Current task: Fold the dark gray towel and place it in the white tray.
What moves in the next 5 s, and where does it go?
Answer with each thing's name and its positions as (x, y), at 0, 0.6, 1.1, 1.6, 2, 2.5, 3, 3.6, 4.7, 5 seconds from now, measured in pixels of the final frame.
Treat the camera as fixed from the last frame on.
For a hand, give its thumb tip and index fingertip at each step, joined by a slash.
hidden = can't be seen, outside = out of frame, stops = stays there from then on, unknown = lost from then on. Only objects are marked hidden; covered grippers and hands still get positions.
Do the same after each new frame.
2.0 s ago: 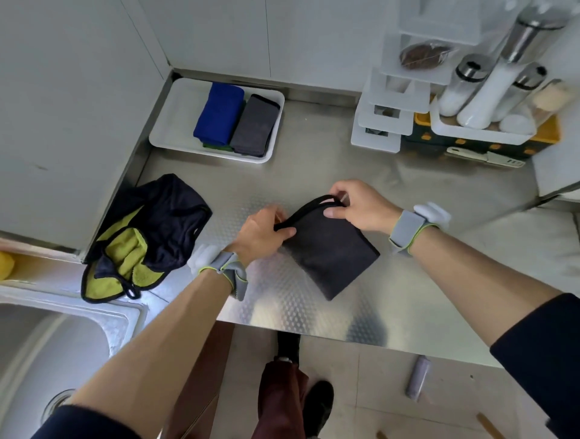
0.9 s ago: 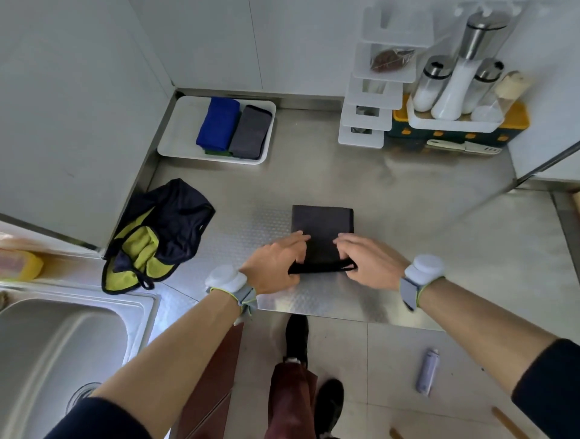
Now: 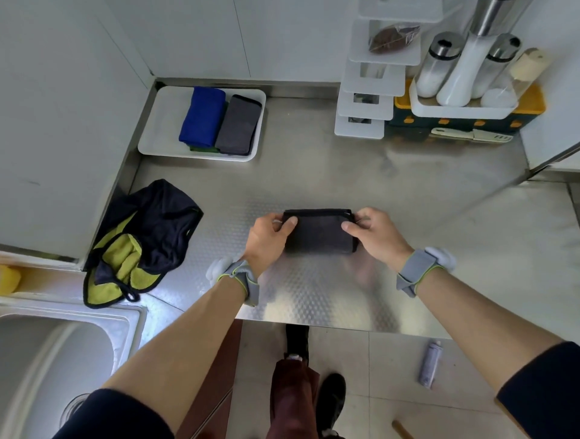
dark charcoal towel: (319, 232) (317, 230) (317, 228) (316, 229) (314, 227) (300, 213) (271, 203) (196, 154) (160, 115) (158, 116)
left hand: (293, 219)/(290, 223) (297, 215)/(282, 216) (310, 236)/(309, 209) (310, 247)/(302, 209) (293, 249)/(297, 235) (299, 217)/(273, 189) (268, 216)/(264, 204) (189, 150)/(190, 173) (153, 132)/(146, 121) (157, 141)/(158, 130)
right hand: (345, 225)/(349, 224) (342, 223)/(350, 213) (321, 241)/(328, 213) (321, 243)/(336, 210) (309, 257)/(317, 215) (301, 216)/(303, 206) (274, 175)/(280, 177) (201, 125)/(208, 128) (173, 97)/(172, 93) (173, 111)/(173, 115)

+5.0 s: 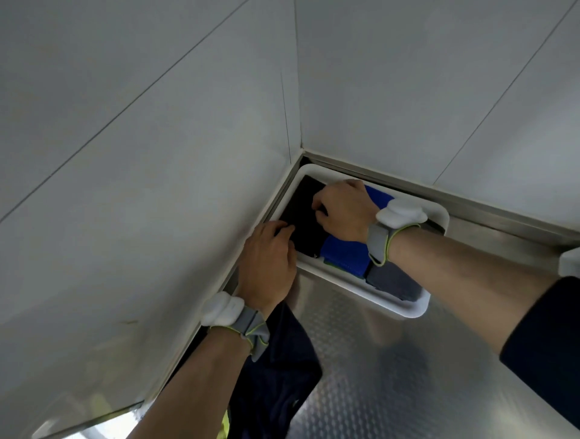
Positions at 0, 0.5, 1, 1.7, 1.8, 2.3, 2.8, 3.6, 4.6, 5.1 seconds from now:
purple-gray towel with yellow underside: (261, 380) (230, 393) outside hidden hidden hidden hidden hidden hidden hidden
left hand: (289, 243)/(293, 225) (292, 324)/(268, 318) (307, 349)/(309, 354) outside outside unknown
right hand: (321, 207)/(315, 209) (320, 260)/(313, 264) (335, 433)/(327, 351) outside outside unknown

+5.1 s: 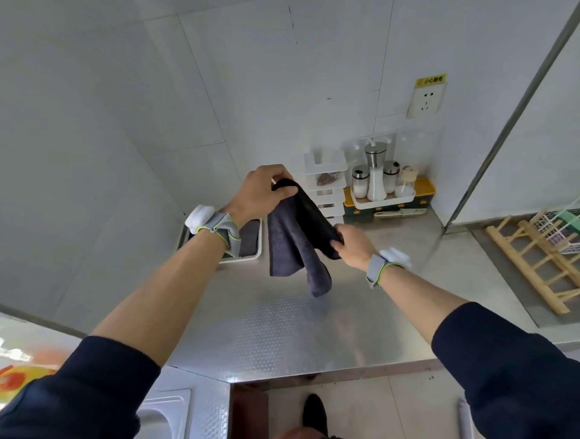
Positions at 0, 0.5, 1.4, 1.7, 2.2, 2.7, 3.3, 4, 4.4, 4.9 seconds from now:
purple-gray towel with yellow underside: (299, 234) (302, 251) (306, 291) (307, 309) (308, 301) (305, 298) (308, 301) (308, 301) (311, 307) (309, 307)
left hand: (291, 189)/(291, 186) (252, 225)/(256, 221) (254, 266)/(256, 271) (262, 272)/(261, 275) (267, 262)/(265, 259) (289, 301)/(285, 285) (304, 325)/(291, 301) (306, 324)/(302, 301) (334, 279)/(332, 262) (334, 294)/(332, 274)
right hand: (334, 242)/(334, 240) (342, 237)/(352, 229) (358, 270)/(360, 262) (341, 268)/(343, 259) (339, 252)/(334, 248) (303, 295)/(303, 281) (312, 324)/(315, 298) (338, 303)/(343, 284) (344, 253)/(349, 260) (343, 261)/(335, 257)

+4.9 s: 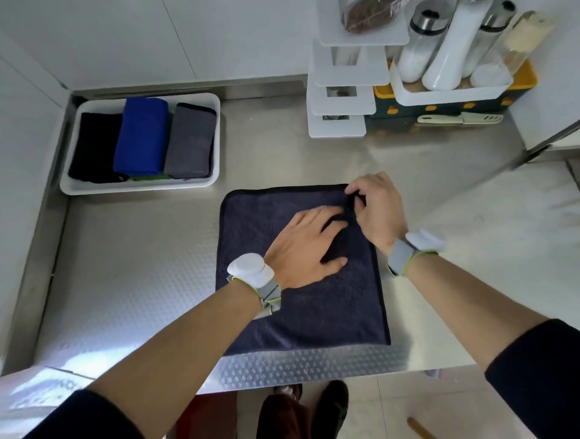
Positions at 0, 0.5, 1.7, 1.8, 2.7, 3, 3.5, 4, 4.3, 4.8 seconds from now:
purple-gray towel with yellow underside: (299, 269) (298, 267) (301, 247) (301, 248) (298, 221) stops
left hand: (346, 258)/(343, 222) (387, 340)/(377, 317) (341, 256)/(330, 245) (320, 272)/(306, 258) (230, 200)/(233, 198) (231, 196)/(226, 198) (293, 226)/(289, 200) (286, 239)/(265, 194) (278, 258)/(267, 206) (220, 253)/(230, 238)
right hand: (363, 200)/(350, 192) (365, 217)/(350, 202) (350, 237)/(352, 229) (352, 236)/(349, 222) (364, 190)/(373, 199) (362, 192)/(367, 196) (317, 215)/(320, 194) (326, 222)/(346, 187) (322, 232)/(343, 189) (351, 242)/(329, 213)

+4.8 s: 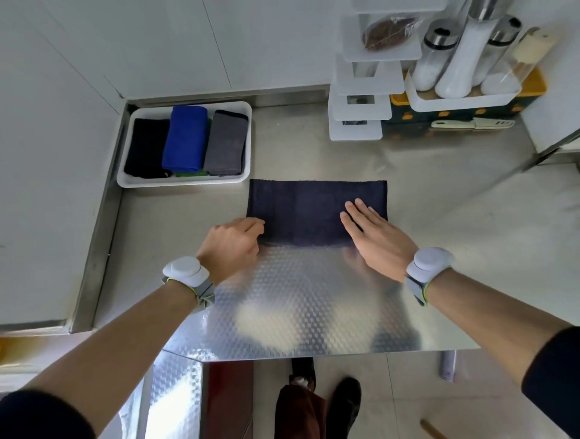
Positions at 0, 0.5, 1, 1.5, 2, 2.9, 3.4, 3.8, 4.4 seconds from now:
purple-gray towel with yellow underside: (317, 213) (310, 260) (307, 256) (304, 264) (307, 288) (303, 298) (300, 292) stops
left hand: (249, 241)/(258, 229) (235, 212)/(237, 212) (251, 213)/(246, 207) (381, 325)/(346, 276) (327, 360)/(339, 314) (296, 327)/(293, 333) (286, 305)/(281, 330) (292, 301)/(280, 324) (290, 318)/(273, 310)
right hand: (366, 235)/(347, 208) (368, 244)/(366, 249) (353, 253)/(363, 237) (364, 286)/(366, 268) (374, 373)/(353, 305) (338, 317)/(344, 315) (331, 288)/(354, 305) (333, 295)/(344, 284) (314, 344)/(314, 295)

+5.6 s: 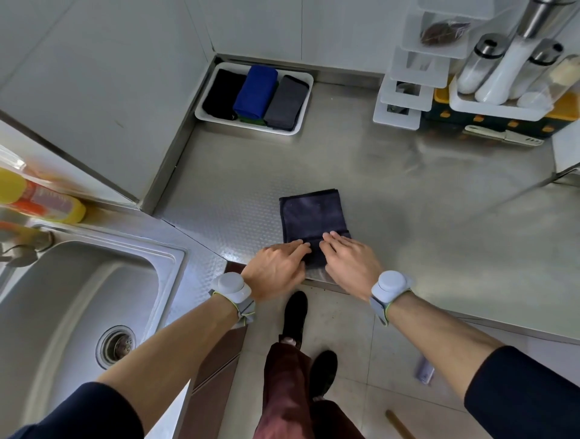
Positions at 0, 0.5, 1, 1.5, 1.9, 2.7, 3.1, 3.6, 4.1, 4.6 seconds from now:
purple-gray towel with yellow underside: (315, 226) (310, 232) (308, 228) (305, 228) (304, 226) (306, 228) (306, 234) (308, 235) (290, 201) (261, 143)
left hand: (302, 264)/(306, 244) (300, 246)/(288, 235) (285, 219)/(277, 230) (283, 218)/(276, 231) (284, 228)/(280, 212) (300, 223)/(292, 206) (303, 230)/(289, 214) (300, 239)/(292, 219) (283, 207)/(275, 194) (240, 134)/(242, 145)
right hand: (338, 261)/(330, 244) (323, 232)/(331, 224) (323, 208)/(336, 214) (306, 235)/(302, 216) (307, 240)/(300, 216) (311, 223)/(314, 201) (310, 227)/(318, 211) (308, 230)/(318, 213) (292, 194)/(308, 189) (259, 115)/(270, 122)

